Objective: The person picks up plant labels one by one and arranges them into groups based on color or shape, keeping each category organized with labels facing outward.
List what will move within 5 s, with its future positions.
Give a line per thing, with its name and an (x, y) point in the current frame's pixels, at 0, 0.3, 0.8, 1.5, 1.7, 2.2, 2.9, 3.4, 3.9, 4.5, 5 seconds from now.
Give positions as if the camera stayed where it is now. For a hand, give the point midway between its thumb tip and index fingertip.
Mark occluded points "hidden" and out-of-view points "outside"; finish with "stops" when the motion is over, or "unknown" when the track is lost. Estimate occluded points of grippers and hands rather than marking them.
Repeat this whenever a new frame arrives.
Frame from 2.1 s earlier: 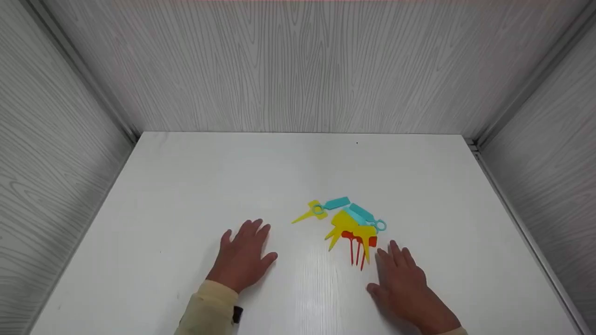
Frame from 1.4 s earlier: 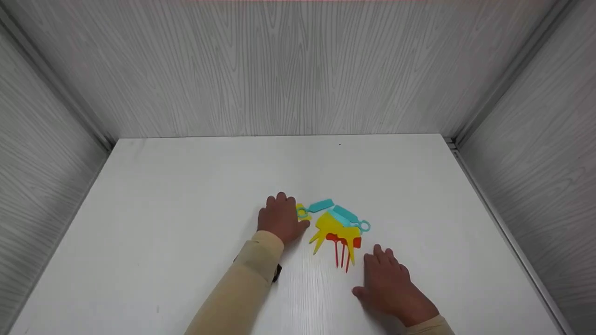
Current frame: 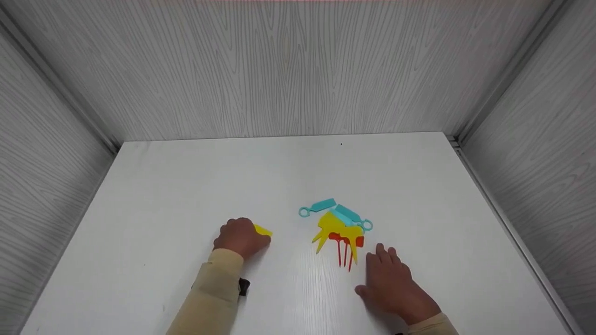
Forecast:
yellow T-shaped plant label: (262, 232) (243, 235) (227, 242) (220, 249) stops
yellow T-shaped plant label: (328, 227) (328, 227) (328, 227) (328, 227) (328, 227) (329, 226) (330, 226) (327, 229) (288, 235) (251, 247) (249, 248)
left hand: (252, 232) (234, 235) (220, 245) (283, 238) (307, 243) (319, 243) (319, 240) (313, 246) (278, 254) (245, 268) (244, 269)

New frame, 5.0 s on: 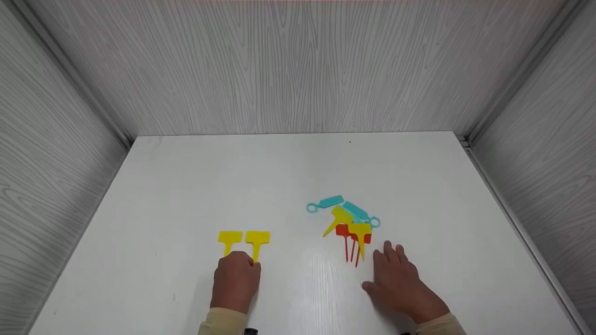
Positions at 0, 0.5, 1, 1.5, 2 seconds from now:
left hand: (252, 262) (253, 263) (252, 262) (252, 262) (262, 250)

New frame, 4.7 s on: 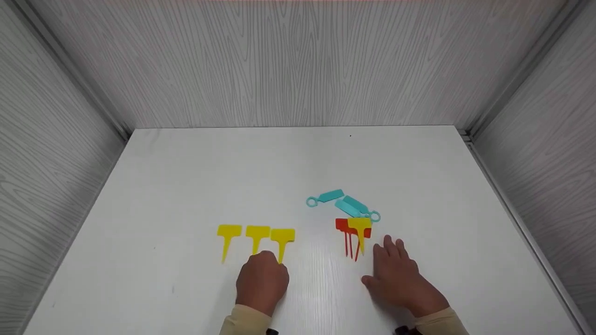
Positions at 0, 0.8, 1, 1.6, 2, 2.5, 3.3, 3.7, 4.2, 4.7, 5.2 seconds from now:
yellow T-shaped plant label: (359, 227) (359, 227) (360, 227) (361, 226) (359, 225) (363, 223) (316, 241) stops
left hand: (274, 266) (274, 258) (270, 246) (280, 237) (281, 238) (281, 238) (282, 238) (282, 239) (281, 238) (281, 238) (307, 236)
right hand: (364, 258) (363, 250) (360, 245) (360, 242) (360, 243) (359, 243) (319, 258) (316, 256) (314, 254) (313, 253) (335, 252)

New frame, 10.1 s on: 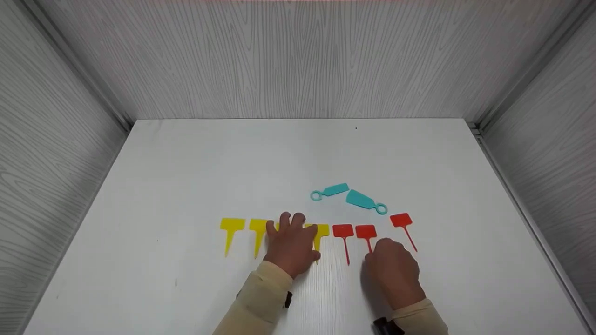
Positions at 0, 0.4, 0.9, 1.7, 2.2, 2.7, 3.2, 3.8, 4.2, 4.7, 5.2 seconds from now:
red plant label with thin stem: (402, 222) (402, 222) (402, 222) (403, 223) (406, 225) (407, 226) (394, 233) (388, 234) stops
left hand: (315, 236) (314, 236) (314, 236) (314, 236) (315, 236) (315, 236) (314, 236) (315, 236) (314, 234) (314, 235) (315, 202)
right hand: (370, 256) (369, 256) (398, 246) (414, 245) (416, 250) (413, 251) (403, 259) (397, 260) (395, 259) (392, 261) (402, 296)

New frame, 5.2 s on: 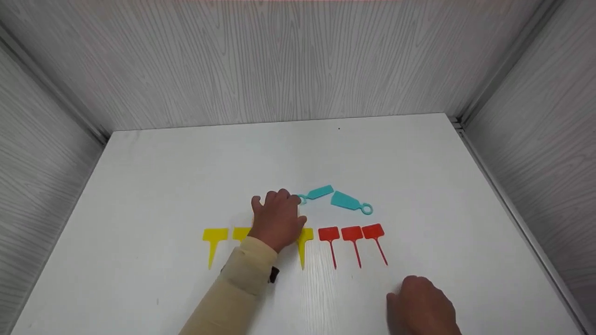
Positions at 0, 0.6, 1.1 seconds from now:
teal plant tag with ring: (317, 194) (322, 191) (300, 182)
left hand: (299, 206) (312, 192) (290, 186)

